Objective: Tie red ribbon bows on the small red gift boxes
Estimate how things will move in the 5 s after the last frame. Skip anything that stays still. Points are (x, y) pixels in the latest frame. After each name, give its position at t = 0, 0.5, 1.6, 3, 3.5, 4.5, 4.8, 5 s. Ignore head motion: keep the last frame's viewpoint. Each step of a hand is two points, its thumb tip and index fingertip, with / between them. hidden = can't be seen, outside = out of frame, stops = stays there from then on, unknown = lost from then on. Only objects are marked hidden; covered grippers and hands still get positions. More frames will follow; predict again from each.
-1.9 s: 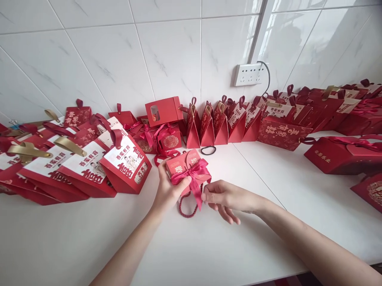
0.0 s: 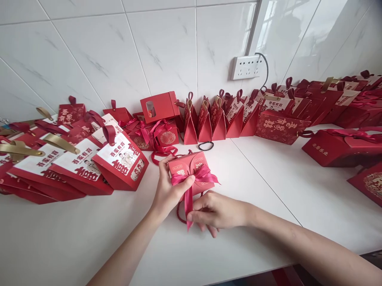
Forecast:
left hand: (193, 173)/(175, 156) (189, 172)/(173, 158) (182, 169)/(180, 174) (178, 169)/(176, 179) (179, 166)/(174, 177) (201, 192)/(204, 195) (202, 200)/(206, 200) (195, 197)/(197, 201)
right hand: (187, 215)/(197, 228) (205, 171)/(214, 178) (208, 164)/(218, 174) (212, 158)/(218, 167) (204, 196)/(206, 144) (201, 194)/(208, 143) (199, 200)/(212, 144) (200, 197)/(212, 143)

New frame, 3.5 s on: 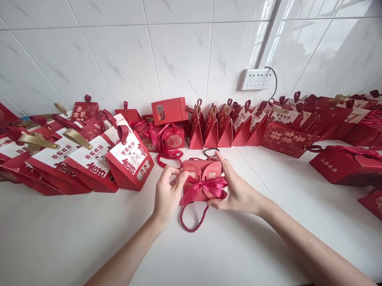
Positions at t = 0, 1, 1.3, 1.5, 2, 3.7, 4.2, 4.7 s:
red gift box with gold characters, bow and cord handle: (202, 181) (201, 178) (203, 180) (203, 179) (209, 168) hidden hidden hidden
red hexagonal gift box with gold emblem and bow: (374, 203) (374, 203) (374, 203) (374, 203) (374, 203) (374, 203) (374, 203) outside
left hand: (186, 169)/(180, 179) (208, 197)/(211, 200) (209, 205)/(214, 205) (202, 202)/(205, 205) (178, 167)/(172, 182) unknown
right hand: (209, 201)/(215, 150) (206, 199)/(217, 149) (204, 205)/(222, 150) (205, 202)/(222, 149) (213, 185)/(221, 146) unknown

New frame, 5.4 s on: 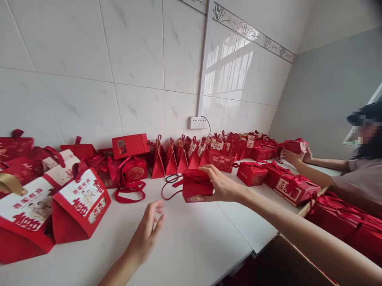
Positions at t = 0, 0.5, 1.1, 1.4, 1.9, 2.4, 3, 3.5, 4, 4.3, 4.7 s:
red hexagonal gift box with gold emblem and bow: (198, 185) (166, 196) (164, 202) (162, 200) (162, 196) (166, 191) (167, 187) (169, 189) (164, 195) (161, 201) (156, 203)
left hand: (163, 213)/(162, 204) (140, 190)/(139, 190) (156, 204)/(150, 187) (153, 202)/(144, 189) (149, 200)/(140, 214) (159, 208)/(154, 216) (161, 209)/(156, 218) (165, 209)/(165, 218) (158, 203)/(142, 187) (162, 203)/(146, 188) (157, 202)/(142, 191)
right hand: (199, 199)/(194, 171) (171, 207)/(169, 180) (175, 198)/(177, 182) (174, 197)/(179, 190) (174, 195)/(174, 199) (179, 184)/(182, 192) (179, 185)/(181, 188) (163, 205)/(166, 218) (159, 232)/(164, 238) (158, 236)/(169, 239) (146, 243)/(155, 248)

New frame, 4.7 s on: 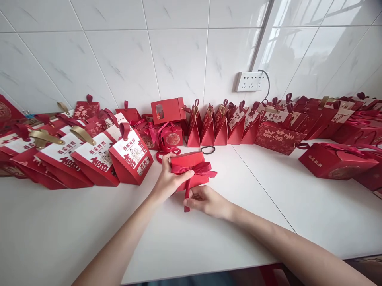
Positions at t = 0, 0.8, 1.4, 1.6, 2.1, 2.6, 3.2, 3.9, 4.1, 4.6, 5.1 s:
left hand: (191, 171)/(176, 157) (192, 173)/(177, 158) (194, 173)/(178, 159) (190, 170)/(177, 158) (190, 169)/(177, 158) (189, 168)/(175, 157) (190, 169)/(177, 158) (192, 171)/(178, 159) (192, 171)/(178, 158) (192, 172)/(178, 159) (196, 178)/(181, 156)
right hand: (180, 205)/(188, 210) (182, 212)/(190, 215) (184, 225)/(188, 228) (186, 223)/(193, 224) (206, 171)/(213, 181) (206, 172)/(213, 184) (207, 187)/(219, 192) (214, 195)/(220, 202) (216, 199)/(220, 207) (216, 164)/(218, 179) (207, 172)/(215, 179)

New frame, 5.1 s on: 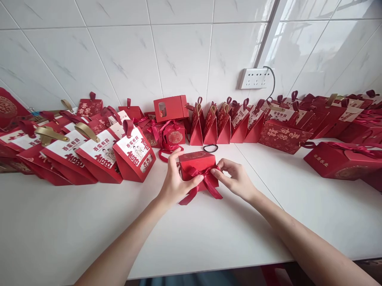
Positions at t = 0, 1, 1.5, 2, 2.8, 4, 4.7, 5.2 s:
left hand: (200, 175)/(184, 153) (189, 167)/(187, 171) (187, 166)/(187, 171) (186, 165)/(186, 170) (188, 167)/(186, 174) (192, 167)/(184, 171) (191, 167)/(191, 167) (194, 172)/(191, 177)
right hand: (211, 169)/(219, 176) (213, 166)/(219, 175) (214, 164)/(220, 172) (216, 163)/(221, 173) (214, 166)/(222, 174) (204, 192)/(209, 151) (206, 183)/(212, 150) (206, 182)/(213, 149)

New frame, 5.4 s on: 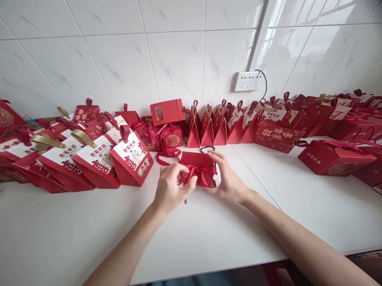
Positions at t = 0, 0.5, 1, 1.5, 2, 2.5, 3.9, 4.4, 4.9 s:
red hexagonal gift box with gold emblem and bow: (198, 169) (203, 160) (202, 165) (194, 175) (197, 170) (210, 153) (197, 173) (197, 172) (207, 161)
left hand: (193, 175)/(188, 177) (191, 174)/(190, 176) (171, 171)/(174, 185) (192, 174)/(187, 173) (190, 173)/(191, 176) (199, 192)/(196, 202) (195, 188)/(201, 194) (190, 181)/(189, 188) (171, 163)/(170, 164)
right hand: (202, 185)/(206, 153) (204, 176)/(217, 145) (205, 180)/(215, 150) (196, 192)/(202, 162) (200, 186)/(208, 156) (208, 168)/(225, 143) (199, 193)/(214, 161) (199, 190)/(214, 160) (224, 150)/(210, 157)

